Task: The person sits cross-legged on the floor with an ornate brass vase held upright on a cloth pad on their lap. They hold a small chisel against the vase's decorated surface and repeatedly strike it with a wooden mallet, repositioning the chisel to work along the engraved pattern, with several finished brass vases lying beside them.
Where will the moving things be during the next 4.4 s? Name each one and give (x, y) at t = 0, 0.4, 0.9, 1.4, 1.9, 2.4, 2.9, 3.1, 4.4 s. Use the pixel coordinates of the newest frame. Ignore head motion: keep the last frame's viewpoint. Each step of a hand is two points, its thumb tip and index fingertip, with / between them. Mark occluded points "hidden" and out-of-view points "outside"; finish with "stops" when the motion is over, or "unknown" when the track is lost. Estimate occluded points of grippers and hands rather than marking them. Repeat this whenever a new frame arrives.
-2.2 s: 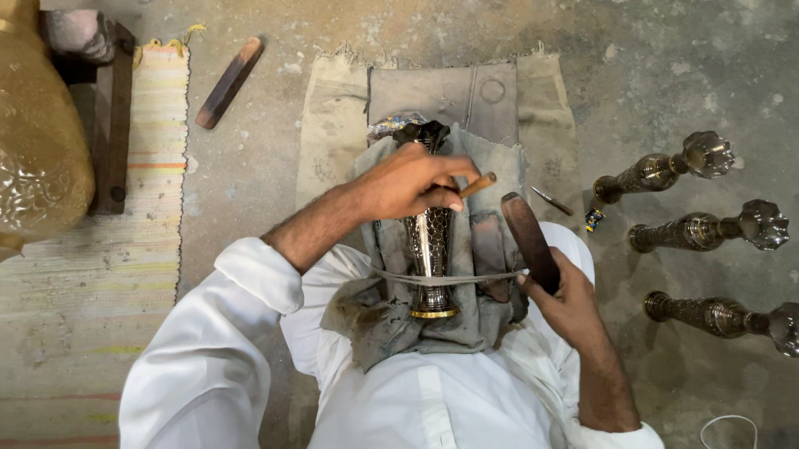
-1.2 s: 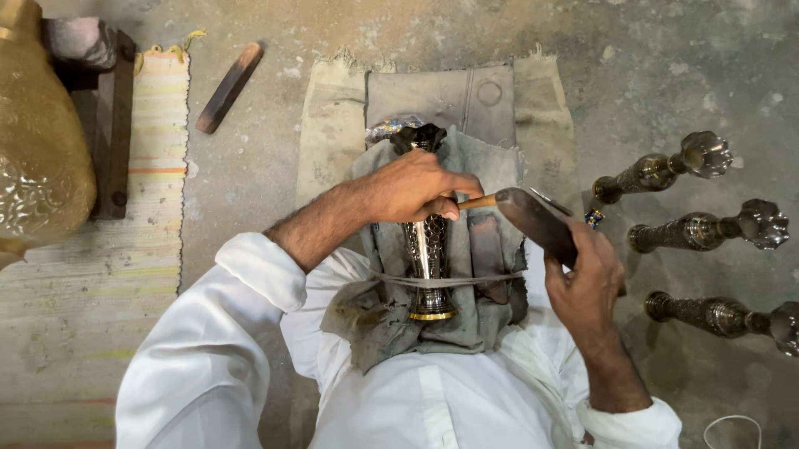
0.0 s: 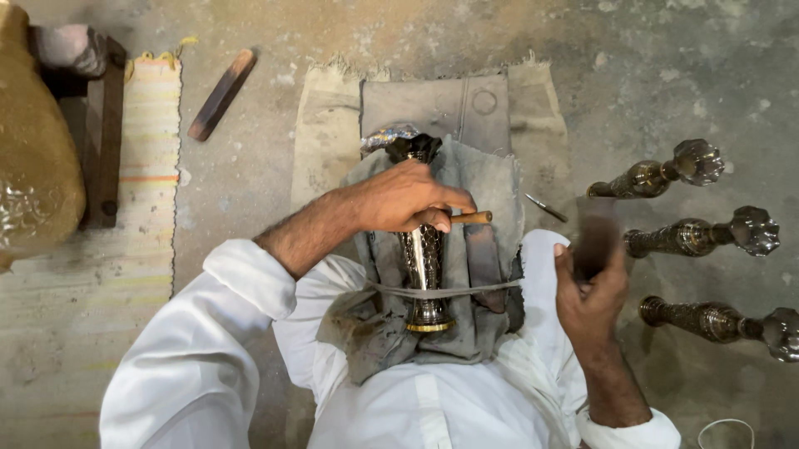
small wooden-handled chisel: (457, 220) (456, 219) (457, 215) (441, 188) (434, 183) (433, 175) (434, 176) (435, 177) (416, 293)
dark wooden mallet stick: (592, 252) (578, 254) (565, 247) (531, 254) (564, 167) (547, 130) (561, 135) (564, 132) (549, 249)
left hand: (452, 233)/(467, 211) (452, 234)/(466, 211) (451, 229)/(466, 205) (444, 204)/(442, 173) (441, 200)/(430, 169) (434, 193)/(427, 162) (436, 191)/(429, 163) (437, 193)/(431, 165) (430, 303)/(421, 306)
right hand: (560, 248)/(588, 230) (555, 257)/(581, 238) (558, 254)/(570, 229) (513, 270)/(519, 255) (537, 171)/(559, 159) (531, 148)/(545, 130) (538, 145)/(551, 126) (538, 147)/(557, 129) (523, 241)/(526, 241)

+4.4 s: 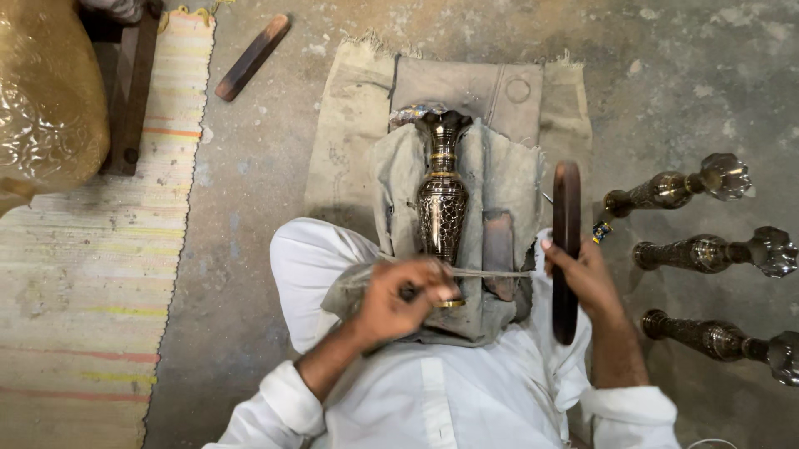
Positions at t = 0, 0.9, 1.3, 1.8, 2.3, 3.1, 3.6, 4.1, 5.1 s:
small wooden-handled chisel: (431, 277) (507, 279) (480, 285) (488, 279) (474, 270) (417, 210) (439, 227) (432, 226) (449, 223)
dark wooden mallet stick: (566, 252) (546, 288) (544, 288) (544, 285) (552, 296) (554, 289) (552, 230) (567, 167) (622, 141)
left hand: (444, 288)/(435, 290) (485, 309)/(506, 268) (484, 303)/(487, 283) (483, 290)/(491, 265) (487, 284)/(488, 266) (430, 231)/(420, 202) (445, 240)/(435, 210) (451, 238)/(437, 210) (454, 241)/(442, 210)
right hand: (540, 241)/(543, 241) (526, 256)/(521, 253) (523, 259)/(520, 254) (523, 259)/(519, 255) (528, 276)/(530, 277) (540, 282)/(532, 265) (535, 244)/(549, 225) (563, 181)/(554, 157) (582, 171)/(580, 145)

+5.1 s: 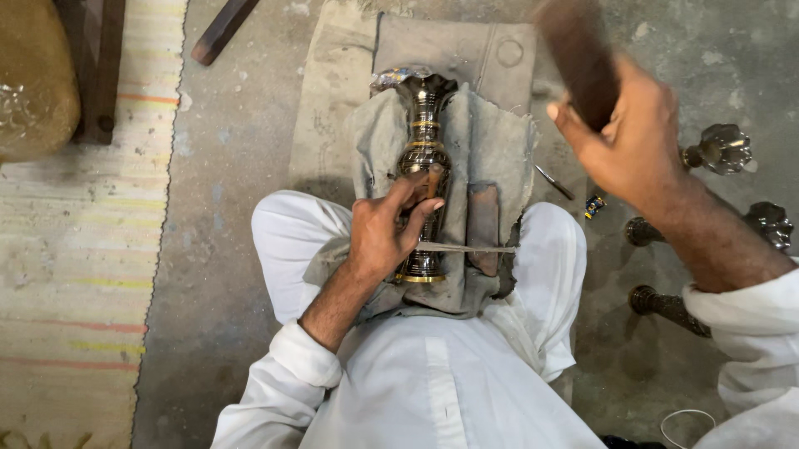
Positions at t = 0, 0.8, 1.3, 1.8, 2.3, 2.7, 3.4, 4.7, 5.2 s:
small wooden-handled chisel: (431, 186) (423, 170) (452, 180) (451, 180) (451, 180) (455, 179) (457, 177) stops
dark wooden mallet stick: (602, 100) (560, 166) (558, 179) (581, 161) (579, 167) (585, 169) (587, 166) (593, 160) (604, 158)
left hand: (436, 203)/(423, 172) (426, 189)/(419, 153) (453, 198)/(457, 165) (451, 195)/(451, 165) (454, 195)/(453, 166) (454, 199)/(457, 166) (456, 195)/(458, 163) (458, 191)/(457, 160) (461, 191)/(466, 158)
right hand: (562, 131)/(561, 104) (534, 186)/(544, 169) (531, 189)/(550, 172) (560, 179)/(564, 152) (561, 173)/(573, 151) (568, 178)/(581, 153) (571, 170)/(583, 147) (562, 171)/(581, 149) (566, 173)/(580, 154)

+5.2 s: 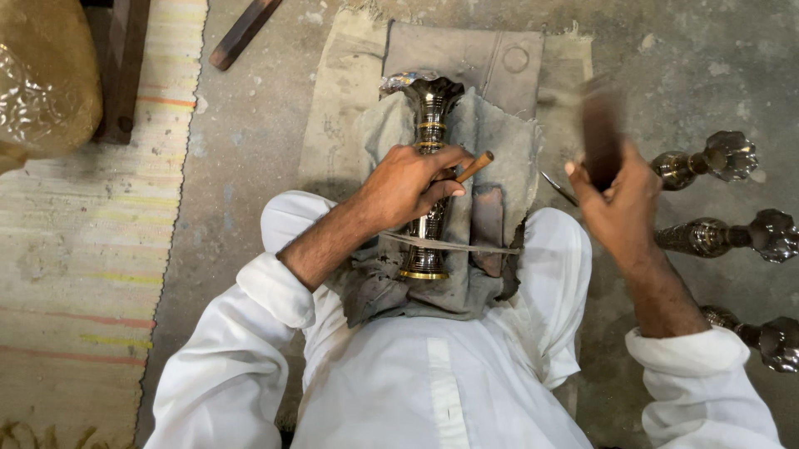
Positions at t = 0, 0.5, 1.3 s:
dark wooden mallet stick: (605, 162) (586, 181) (613, 183)
right hand: (569, 177)/(582, 159) (567, 185)/(582, 165) (577, 189)/(597, 171)

